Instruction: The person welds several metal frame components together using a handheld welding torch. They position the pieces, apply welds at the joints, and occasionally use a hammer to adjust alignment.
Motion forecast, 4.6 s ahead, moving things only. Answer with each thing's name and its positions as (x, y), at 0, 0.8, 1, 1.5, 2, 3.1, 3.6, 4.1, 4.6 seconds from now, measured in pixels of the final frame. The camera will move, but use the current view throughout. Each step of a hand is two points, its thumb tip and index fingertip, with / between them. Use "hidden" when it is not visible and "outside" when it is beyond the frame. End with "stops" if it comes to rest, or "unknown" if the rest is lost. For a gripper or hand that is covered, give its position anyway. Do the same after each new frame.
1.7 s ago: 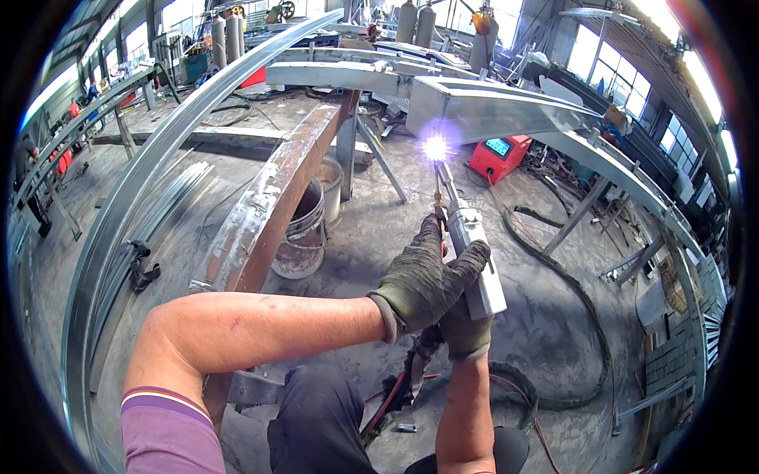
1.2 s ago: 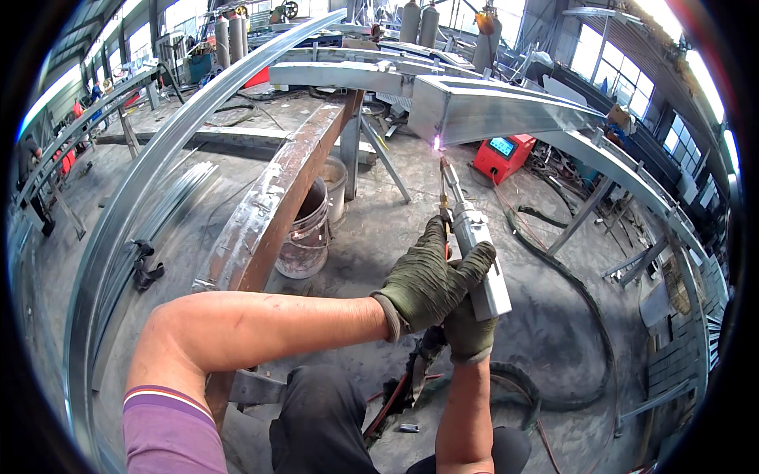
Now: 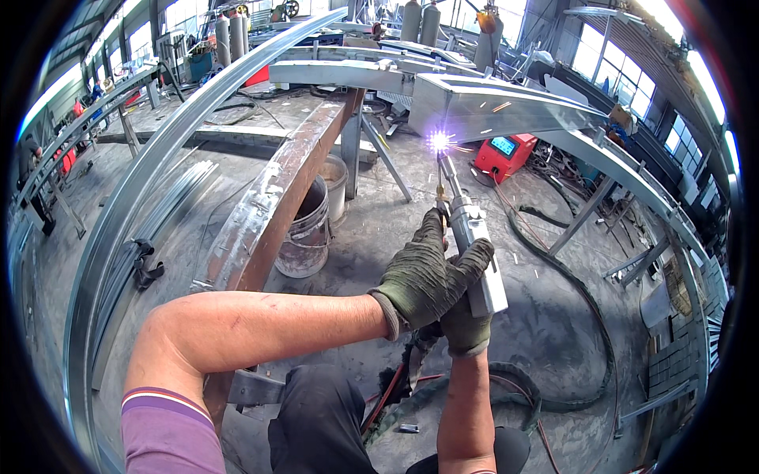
white handheld welding torch: (474, 244) (474, 246) (472, 247) (472, 248) (479, 249) (631, 276) hidden hidden (707, 272)
long narrow galvanized steel frame: (511, 109) (511, 109) (511, 109) (511, 109) (511, 109) (511, 109) (511, 109) (553, 110) (557, 120)
left hand: (476, 251)/(446, 223) (475, 251)/(446, 222) (473, 253)/(447, 226) (472, 255)/(448, 228) (482, 256)/(455, 227) (460, 349)/(448, 335) (417, 62)/(397, 84) (461, 131)/(440, 154) (476, 174)/(438, 156)
right hand: (442, 273)/(452, 257) (444, 277)/(446, 266) (442, 278)/(445, 267) (440, 278)/(446, 264) (444, 281)/(455, 262) (614, 294)/(612, 305) (717, 281)/(712, 288) unknown

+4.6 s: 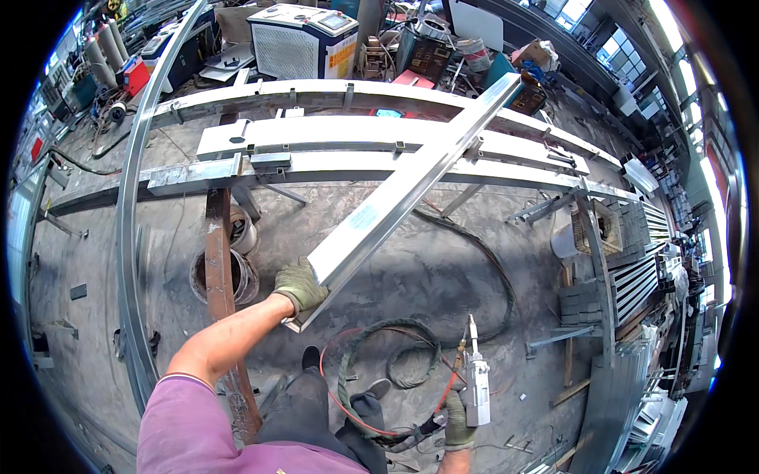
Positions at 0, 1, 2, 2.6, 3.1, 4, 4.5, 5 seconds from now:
white handheld welding torch: (477, 380) (414, 341) (301, 377) (292, 361) stops
long narrow galvanized steel frame: (409, 184) (371, 222) stops
left hand: (325, 290)/(301, 262) (417, 418)/(400, 384) (343, 430)/(341, 420) (335, 418)/(339, 416) (336, 414)/(341, 414) (337, 411)/(341, 409) stops
right hand: (450, 394)/(454, 390) (400, 370)/(401, 361) (294, 416)/(295, 388) (283, 400)/(289, 370) (284, 397)/(289, 369) stops

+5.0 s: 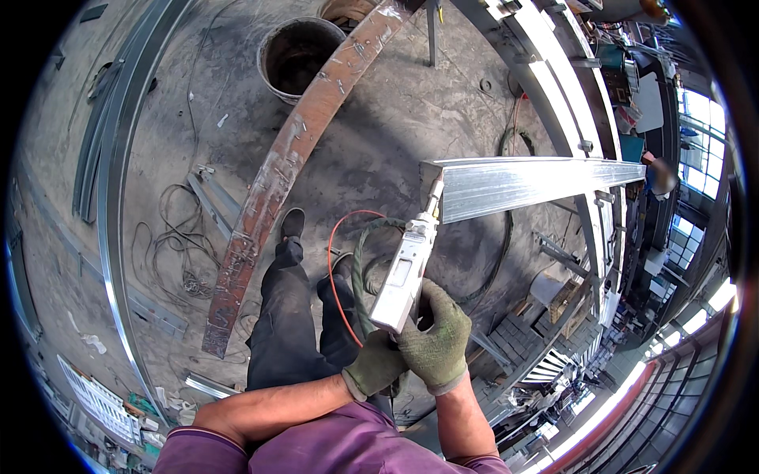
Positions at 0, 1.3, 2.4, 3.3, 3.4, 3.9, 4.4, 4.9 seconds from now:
white handheld welding torch: (409, 258) (409, 261) (411, 268) (412, 273) (412, 273) (412, 275) stops
left hand: (420, 348)/(417, 342) (421, 347)/(414, 352) (421, 354)/(416, 355) (422, 359)/(418, 350) (423, 364)/(418, 349) (420, 362)/(417, 352) (418, 365)/(416, 356) (418, 370)/(414, 362)
right hand: (393, 312)/(415, 281) (396, 313)/(415, 286) (397, 318)/(415, 292) (399, 323)/(414, 298) (399, 324)/(414, 299) (398, 325)/(414, 302) (398, 327)/(413, 305) (399, 330)/(412, 308)

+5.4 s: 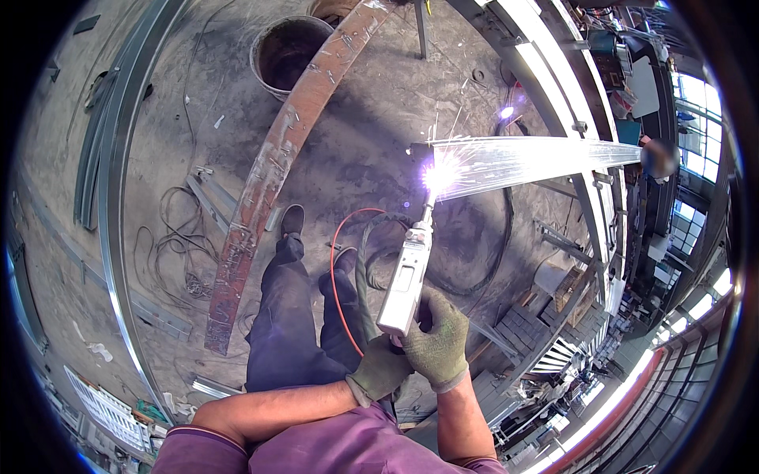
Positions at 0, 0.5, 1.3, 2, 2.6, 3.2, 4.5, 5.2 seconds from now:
white handheld welding torch: (410, 267) (410, 269) (411, 273) (412, 277) (414, 281) (415, 284) (456, 280) (451, 279)
left hand: (426, 352)/(418, 350) (418, 359)/(419, 350) (422, 363)/(420, 353) (421, 363)/(418, 358) (421, 365)/(417, 360) (424, 368)/(417, 362) (444, 366)/(445, 358) (442, 368)/(446, 363)
right hand: (399, 314)/(412, 291) (397, 317)/(411, 292) (399, 321)/(414, 299) (399, 325)/(413, 303) (399, 329)/(414, 307) (401, 330)/(416, 311) (423, 318)/(432, 304) (423, 312)/(433, 305)

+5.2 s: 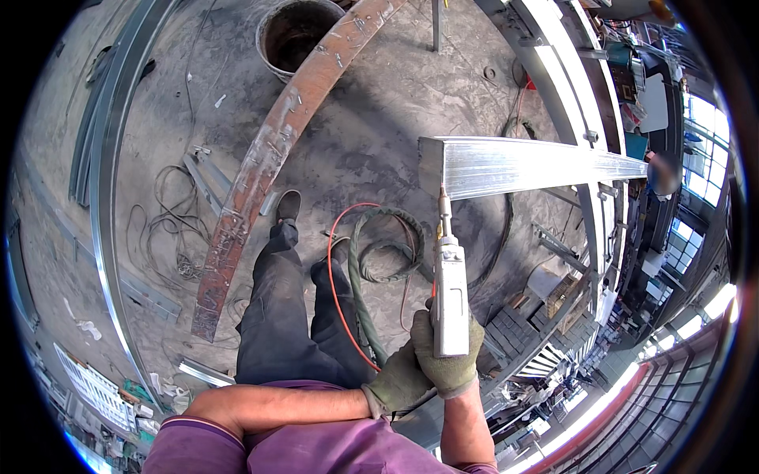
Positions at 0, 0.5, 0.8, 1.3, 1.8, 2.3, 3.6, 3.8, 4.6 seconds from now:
left hand: (432, 371)/(437, 366) (440, 376)/(436, 354) (441, 377)/(432, 352) (428, 374)/(433, 370) (425, 376)/(429, 372) (422, 375)/(427, 370) (433, 380)/(425, 353) (434, 377)/(426, 352) (403, 364)/(399, 340)

